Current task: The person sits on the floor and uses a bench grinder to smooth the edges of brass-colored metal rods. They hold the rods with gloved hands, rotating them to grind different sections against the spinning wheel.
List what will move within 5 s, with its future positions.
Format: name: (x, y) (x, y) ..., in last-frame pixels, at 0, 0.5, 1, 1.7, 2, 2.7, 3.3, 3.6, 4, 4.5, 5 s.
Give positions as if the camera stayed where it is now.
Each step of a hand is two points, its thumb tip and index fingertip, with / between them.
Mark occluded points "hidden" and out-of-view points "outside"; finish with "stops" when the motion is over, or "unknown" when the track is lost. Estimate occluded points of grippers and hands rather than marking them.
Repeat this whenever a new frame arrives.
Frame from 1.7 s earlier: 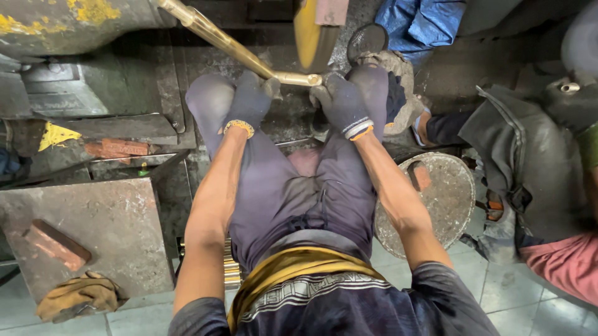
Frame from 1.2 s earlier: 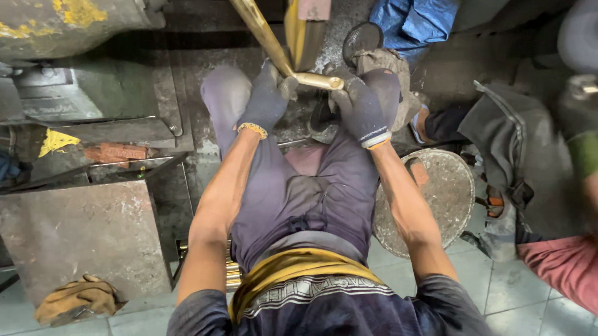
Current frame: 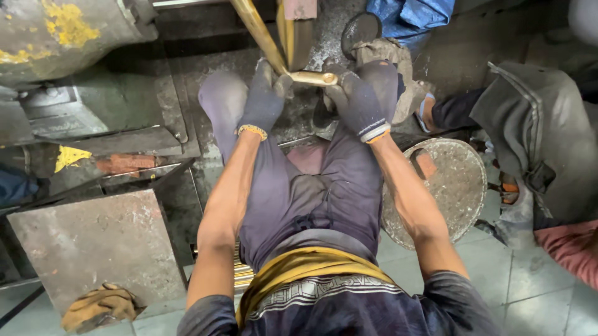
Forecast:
bent brass rod with threaded end: (263, 39) (252, 41) (256, 39) (257, 38) (252, 39) (248, 71) (269, 165) (280, 160) (279, 153) (272, 168) (255, 170)
left hand: (287, 77)/(280, 72) (276, 80)/(269, 78) (280, 78)/(274, 74) (281, 78)/(274, 76) (276, 79)/(269, 76) (279, 108)/(273, 93) (317, 157)/(317, 141) (321, 154)/(320, 140) (327, 153)/(325, 138) (317, 148)/(310, 135) (311, 157)/(301, 143)
right hand: (330, 87)/(328, 78) (317, 85)/(321, 97) (320, 82)/(324, 91) (321, 83)/(326, 93) (317, 83)/(325, 92) (325, 130)/(327, 108) (337, 196)/(345, 169) (338, 197)/(345, 171) (342, 197)/(350, 172) (342, 198)/(347, 175) (342, 191)/(335, 165)

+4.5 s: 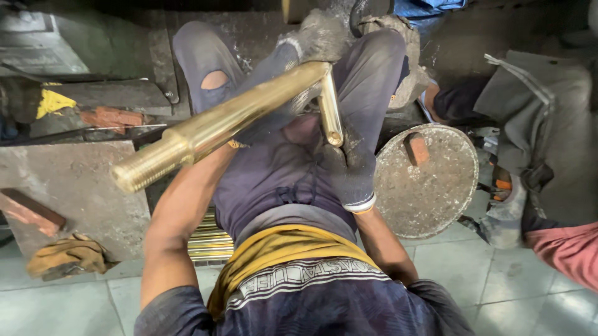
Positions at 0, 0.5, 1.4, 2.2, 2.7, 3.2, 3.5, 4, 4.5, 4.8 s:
bent brass rod with threaded end: (258, 101) (239, 99) (216, 8) (218, 2) (218, 7) (218, 15) (220, 17) (229, 13) (243, 12) (231, 131)
left hand: (310, 85)/(304, 69) (302, 93)/(292, 77) (265, 34)/(259, 36) (269, 28)/(265, 26) (265, 35)/(259, 32) (268, 49)/(262, 44) (270, 50)/(261, 51) (281, 41)/(272, 47) (286, 46)/(278, 51) (283, 126)/(277, 111)
right hand: (331, 144)/(339, 118) (332, 135)/(327, 107) (309, 49)/(304, 37) (309, 35)/(305, 34) (306, 33)/(301, 31) (306, 33)/(300, 43) (308, 32)/(300, 45) (307, 32)/(298, 40) (303, 57)/(306, 47) (336, 84)/(323, 64)

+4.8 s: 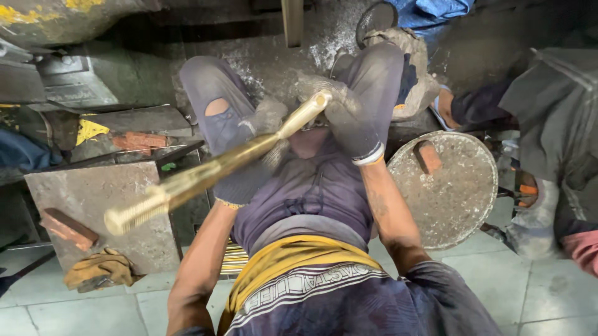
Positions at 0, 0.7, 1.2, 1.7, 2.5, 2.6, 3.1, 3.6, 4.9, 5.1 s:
bent brass rod with threaded end: (234, 159) (253, 127) (427, 125) (392, 82) (361, 12) (360, 11) (361, 12) (364, 14) outside outside
left hand: (283, 150)/(276, 136) (292, 148)/(278, 134) (260, 102)/(259, 102) (275, 85)/(288, 75) (272, 60)/(277, 57) (272, 58)/(277, 55) (275, 59)/(278, 59) (274, 54)/(278, 60) (268, 56)/(276, 64) (263, 55)/(273, 63)
right hand: (330, 107)/(316, 90) (315, 137)/(320, 102) (354, 120)/(359, 115) (334, 90)/(338, 85) (317, 49)/(325, 39) (318, 49)/(324, 40) (320, 51)/(325, 47) (320, 57)/(325, 47) (313, 32)/(319, 35) (307, 33)/(314, 37)

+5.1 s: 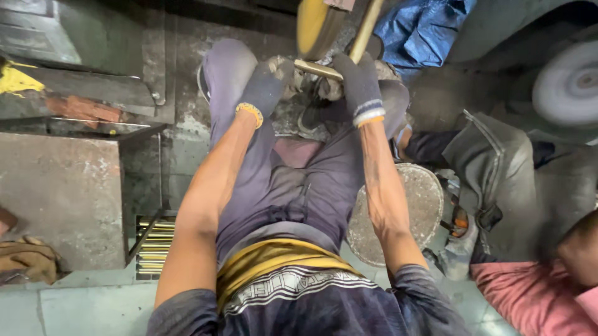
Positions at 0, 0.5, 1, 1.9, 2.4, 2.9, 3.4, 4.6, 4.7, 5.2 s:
bent brass rod with threaded end: (364, 33) (428, 171) (437, 191) (388, 147) (347, 103) (352, 95) (363, 84) (363, 94) (364, 101) (378, 134)
small reddish polishing compound block: (402, 187) (402, 187) (402, 187) (422, 189) (434, 190) (395, 144) (320, 94) (425, 149) (424, 190) (403, 208)
left hand: (289, 66)/(295, 76) (315, 137)/(319, 134) (328, 149)/(339, 135) (321, 111)/(319, 108) (303, 94)/(299, 97) (286, 89)/(287, 84) (295, 81)/(294, 78) (296, 85)/(299, 82) (297, 92)/(298, 87) (300, 118)/(305, 111)
right hand: (338, 58)/(342, 63) (366, 142)/(376, 135) (372, 149)/(381, 144) (396, 186)/(408, 182) (419, 188)/(431, 192) (382, 153)/(392, 126) (315, 101)/(324, 89) (417, 172)/(427, 166) (409, 184)/(427, 183) (356, 142)/(361, 134)

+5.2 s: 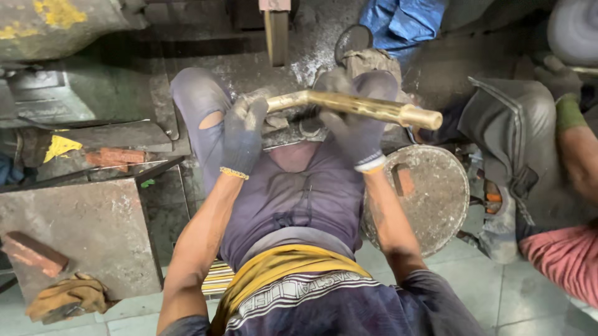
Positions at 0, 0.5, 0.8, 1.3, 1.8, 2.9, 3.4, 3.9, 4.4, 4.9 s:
bent brass rod with threaded end: (348, 103) (343, 83) (332, 69) (331, 59) (347, 54) (334, 35) (318, 33) (301, 26) (316, 27) (296, 28)
left hand: (263, 103)/(269, 96) (252, 105)/(249, 93) (250, 87)/(256, 79) (249, 84)/(254, 76) (266, 81)/(271, 77) (261, 77)/(269, 77) (252, 77)/(258, 76) (243, 77)/(252, 76) (261, 74)/(265, 82) (247, 78)/(256, 79)
right hand: (330, 117)/(333, 108) (309, 95)/(310, 94) (299, 84)/(297, 85) (297, 81)/(295, 81) (313, 80)/(313, 65) (310, 72)/(310, 65) (303, 69)/(303, 67) (292, 65)/(294, 67) (307, 64)/(306, 63) (293, 63)/(290, 60)

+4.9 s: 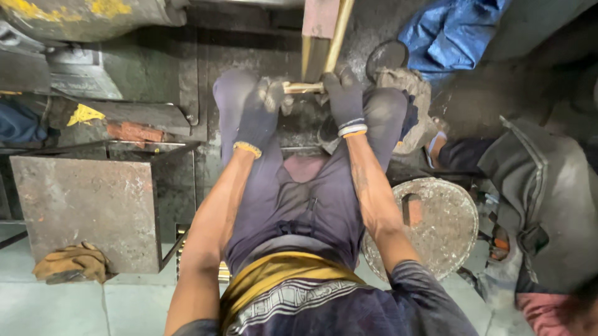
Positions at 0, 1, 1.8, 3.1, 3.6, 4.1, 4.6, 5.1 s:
bent brass rod with threaded end: (336, 42) (342, 43) (336, 40) (342, 47) (378, 107) (352, 182) (313, 213) (335, 208)
left hand: (279, 86)/(287, 87) (288, 83)/(293, 96) (284, 83)/(289, 94) (291, 84)/(295, 91) (291, 126)/(294, 118) (304, 127)/(313, 125) (324, 127)/(325, 123) (335, 124)/(336, 115)
right hand: (326, 74)/(323, 71) (336, 74)/(334, 66) (332, 73)/(329, 66) (338, 75)/(334, 70) (344, 144)/(351, 132) (339, 166)/(350, 156) (319, 186)/(335, 176) (325, 189)/(354, 175)

